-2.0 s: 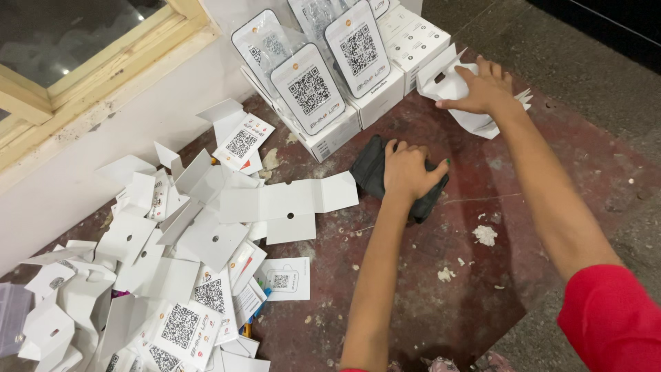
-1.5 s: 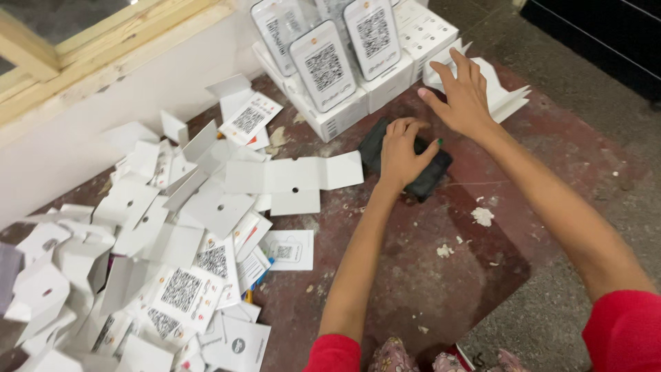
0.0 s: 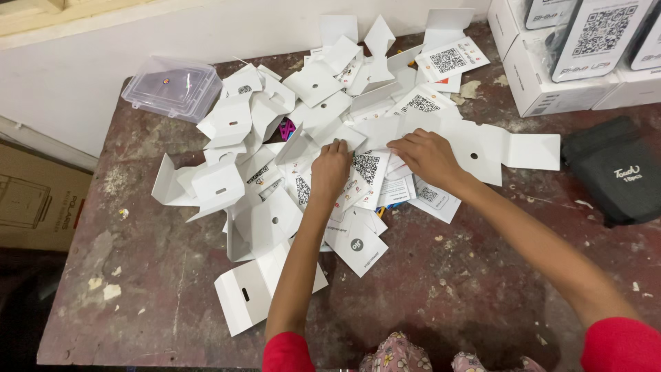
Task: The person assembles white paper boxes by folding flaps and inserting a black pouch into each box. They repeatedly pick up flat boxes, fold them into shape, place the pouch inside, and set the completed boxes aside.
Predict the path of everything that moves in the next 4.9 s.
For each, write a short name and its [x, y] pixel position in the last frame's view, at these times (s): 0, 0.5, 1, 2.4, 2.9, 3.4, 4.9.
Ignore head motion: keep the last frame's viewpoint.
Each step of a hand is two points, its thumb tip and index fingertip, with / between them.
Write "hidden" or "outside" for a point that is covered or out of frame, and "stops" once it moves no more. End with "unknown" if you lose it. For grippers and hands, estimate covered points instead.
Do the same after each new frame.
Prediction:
white slotted cardboard insert: [227, 120] [227, 120] [226, 122] [492, 113] [574, 111] [616, 127] outside
left hand: [353, 153]/[344, 144] [336, 152]/[328, 147] [240, 147]/[239, 144] [461, 131]/[466, 125] [545, 119]/[546, 112] [604, 130]/[595, 101] outside
right hand: [396, 154]/[391, 147] [354, 152]/[355, 142] [311, 170]/[315, 140] [497, 143]/[556, 90] [567, 161]/[634, 86] [602, 193]/outside outside

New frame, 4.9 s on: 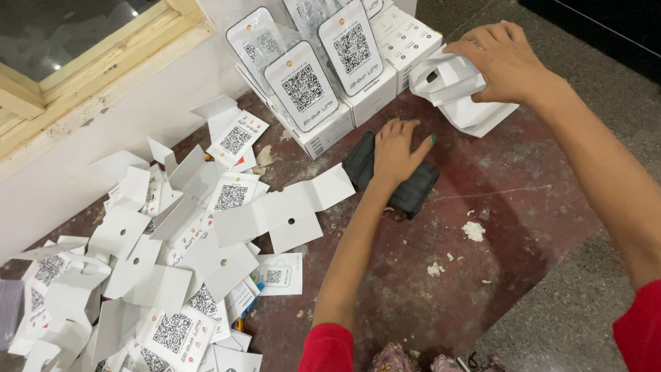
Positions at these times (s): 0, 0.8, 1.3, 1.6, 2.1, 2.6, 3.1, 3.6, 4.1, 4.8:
white slotted cardboard insert: [456, 81] [455, 89] [454, 90] [453, 90] [393, 166] stops
white slotted cardboard insert: [72, 295] [72, 295] [72, 295] [72, 295] [72, 295] [72, 295] [72, 295] [62, 299] [68, 272] [189, 235]
left hand: [432, 139]/[418, 121] [425, 149]/[411, 149] [425, 148]/[412, 149] [426, 146]/[412, 148] [387, 146]/[382, 133] [226, 259]/[220, 251] [125, 346]/[120, 342] [94, 300]/[84, 294] [44, 327]/[22, 313] [160, 237]/[189, 209]
right hand: [480, 98]/[450, 51] [483, 91]/[451, 81] [435, 115]/[443, 75] [439, 113]/[447, 75] [392, 125]/[396, 103] [244, 238]/[233, 221] [162, 313]/[138, 293] [149, 321]/[134, 297] [139, 314]/[139, 263] [226, 290]/[215, 287]

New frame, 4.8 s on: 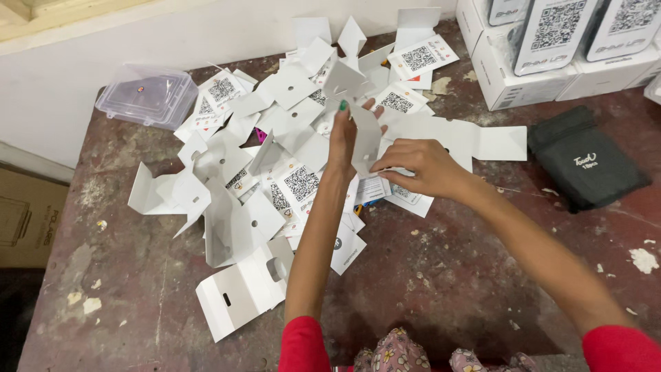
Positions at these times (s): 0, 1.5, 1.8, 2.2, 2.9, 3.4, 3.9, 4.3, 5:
white slotted cardboard insert: [356, 119] [499, 124] outside outside outside outside outside outside outside
left hand: [343, 106]/[360, 98] [454, 122]/[473, 115] [584, 133]/[582, 116] [651, 147]/[618, 137] [632, 150]/[605, 147] [632, 150]/[606, 146] [639, 159]/[615, 147] [562, 134]/[571, 120] [302, 183]/[299, 173]
right hand: [384, 177]/[377, 169] [495, 155]/[504, 89] [652, 144]/outside outside outside outside outside [623, 130]/[605, 92] [310, 163]/[303, 146]

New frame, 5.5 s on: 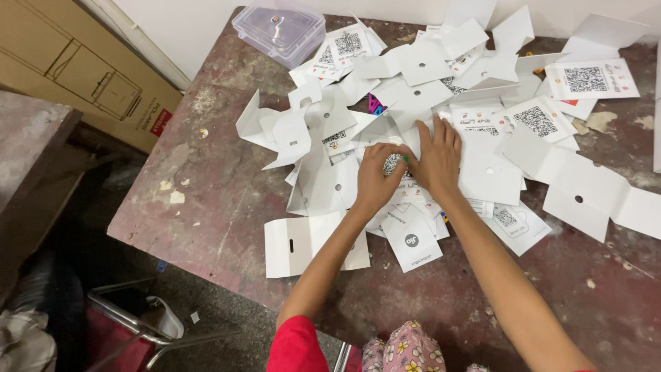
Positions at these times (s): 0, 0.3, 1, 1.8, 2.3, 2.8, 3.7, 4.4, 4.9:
white slotted cardboard insert: [290, 137] [290, 137] [284, 134] [538, 151] [580, 201] [560, 215] [657, 204] outside outside
left hand: [403, 161]/[403, 153] [421, 155]/[421, 142] [313, 113]/[296, 96] [520, 196]/[508, 157] [550, 206]/[558, 202] [573, 203]/[560, 202] [587, 193]/[605, 187] outside outside
right hand: [404, 150]/[420, 124] [407, 150]/[419, 124] [393, 161]/[396, 146] outside/[585, 131] [624, 178]/outside [550, 241]/[571, 167] [635, 232]/outside outside outside

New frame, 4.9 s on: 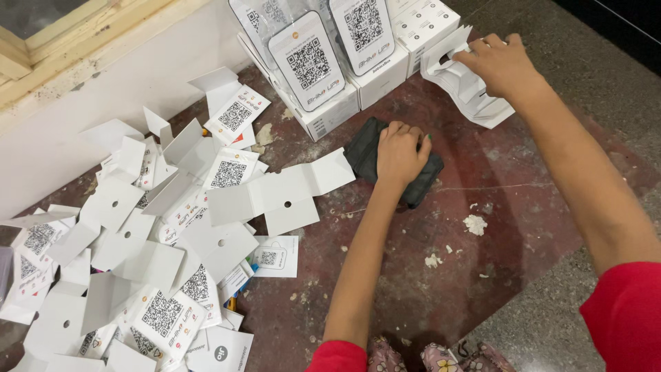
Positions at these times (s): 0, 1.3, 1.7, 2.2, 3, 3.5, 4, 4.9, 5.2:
white slotted cardboard insert: [465, 79] [472, 83] [473, 77] [475, 89] stops
left hand: [428, 138]/[421, 141] [429, 139]/[422, 142] [436, 144]/[426, 139] [349, 196]/[346, 185] [209, 284]/[201, 274] [113, 349]/[87, 341] [126, 346]/[79, 339] [111, 305]/[96, 289] [110, 303]/[99, 289]
right hand: [494, 79]/[458, 57] [450, 95]/[472, 51] [448, 86]/[470, 46] [378, 171]/[372, 122] [262, 277]/[217, 247] [152, 314]/[89, 301] [97, 304]/[79, 301] [105, 235]/[104, 201] [109, 224]/[87, 215]

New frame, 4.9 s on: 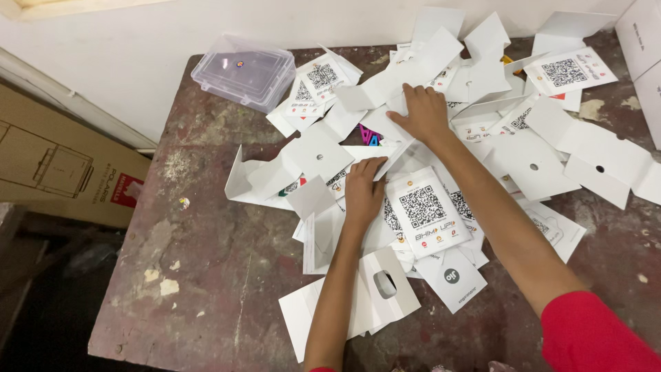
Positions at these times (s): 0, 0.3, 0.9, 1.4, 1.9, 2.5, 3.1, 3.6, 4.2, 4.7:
white cardboard insert with round hole: [403, 85] [406, 90] [554, 132] outside outside outside outside outside outside outside
left hand: [382, 178]/[384, 157] [382, 176]/[384, 159] [454, 190]/[435, 137] [652, 259]/[657, 176] outside outside outside outside outside [660, 272]/outside
right hand: [389, 115]/[407, 86] [407, 109]/[398, 90] [619, 142]/[594, 126] outside outside outside outside outside outside outside

